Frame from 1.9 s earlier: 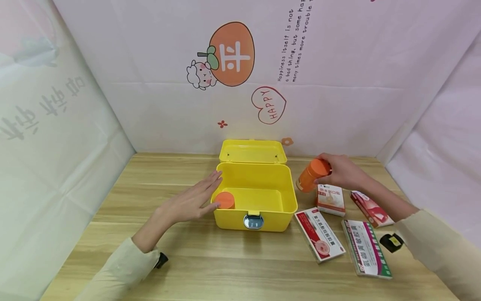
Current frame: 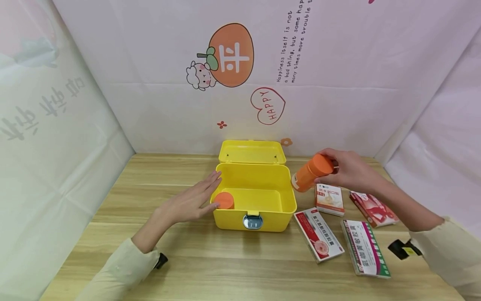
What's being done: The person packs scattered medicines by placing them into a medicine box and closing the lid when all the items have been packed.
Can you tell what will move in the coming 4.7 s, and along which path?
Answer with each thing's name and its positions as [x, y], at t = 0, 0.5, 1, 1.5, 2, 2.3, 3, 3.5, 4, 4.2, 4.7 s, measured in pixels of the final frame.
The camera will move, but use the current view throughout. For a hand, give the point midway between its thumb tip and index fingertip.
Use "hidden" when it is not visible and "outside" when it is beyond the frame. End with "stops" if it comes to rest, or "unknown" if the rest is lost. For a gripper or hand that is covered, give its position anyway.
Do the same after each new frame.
orange medicine bottle: [312, 173] [304, 174] [295, 175] [285, 176] [276, 178] [271, 178] [258, 181] [250, 180] [243, 179] [240, 178] [235, 179]
right hand: [319, 172] [311, 173] [301, 174] [292, 175] [282, 176] [277, 177] [263, 180] [255, 179] [247, 178] [244, 177] [238, 177]

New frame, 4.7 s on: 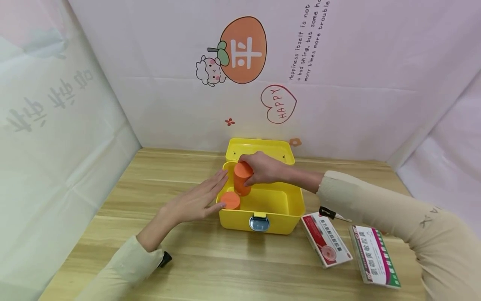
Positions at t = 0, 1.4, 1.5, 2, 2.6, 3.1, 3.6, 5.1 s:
orange medicine bottle: [243, 179] [236, 182] [236, 182] [234, 184] stops
right hand: [246, 177] [238, 182] [237, 183] [234, 185] [234, 186] [244, 183] [255, 174] [302, 184]

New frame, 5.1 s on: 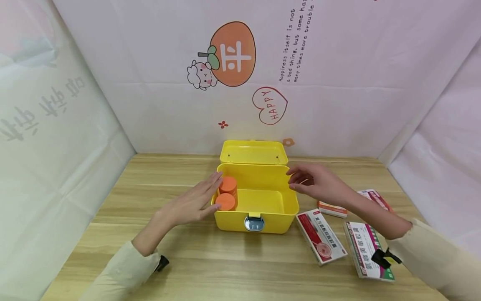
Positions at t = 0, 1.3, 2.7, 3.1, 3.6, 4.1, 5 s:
right hand: [293, 183] [321, 217] [321, 228] [321, 230] [320, 227] [321, 230] [329, 223]

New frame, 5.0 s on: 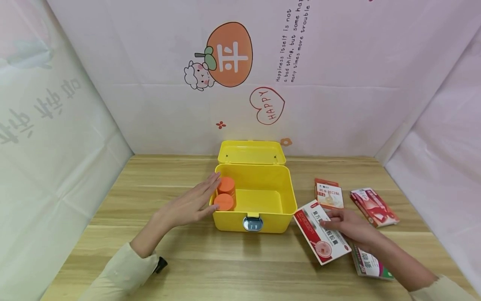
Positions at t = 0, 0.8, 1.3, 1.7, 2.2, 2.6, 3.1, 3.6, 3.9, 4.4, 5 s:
white and red capsule carton: [322, 232] [326, 228] [328, 224] [330, 219] [329, 217] [326, 213] [319, 209] [313, 205] [309, 203] [303, 199] [296, 192]
right hand: [327, 222] [329, 217] [332, 214] [335, 210] [336, 207] [331, 203] [323, 196] [316, 191] [311, 190] [305, 186] [298, 182]

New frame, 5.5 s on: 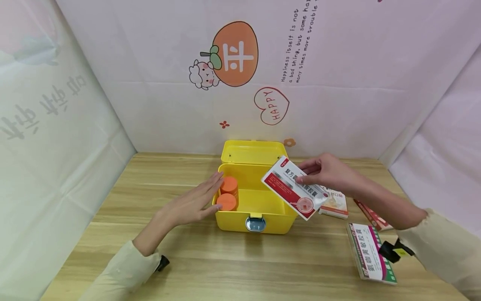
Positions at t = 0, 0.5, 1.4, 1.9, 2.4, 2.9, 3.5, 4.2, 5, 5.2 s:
white and red capsule carton: [295, 187] [287, 181] [274, 183] [270, 184] [270, 185] [267, 189] [263, 195] [262, 202] [263, 206] [263, 207]
right hand: [299, 177] [290, 171] [276, 173] [271, 175] [269, 177] [265, 182] [262, 189] [262, 198] [263, 203] [263, 204]

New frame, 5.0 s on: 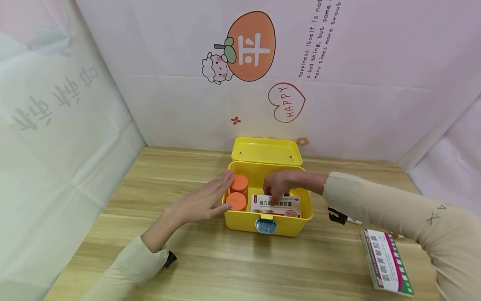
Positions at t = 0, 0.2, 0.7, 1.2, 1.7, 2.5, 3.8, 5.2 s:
right hand: [275, 204] [275, 205] [271, 206] [270, 207] [272, 204] [279, 195] [310, 204] [347, 226]

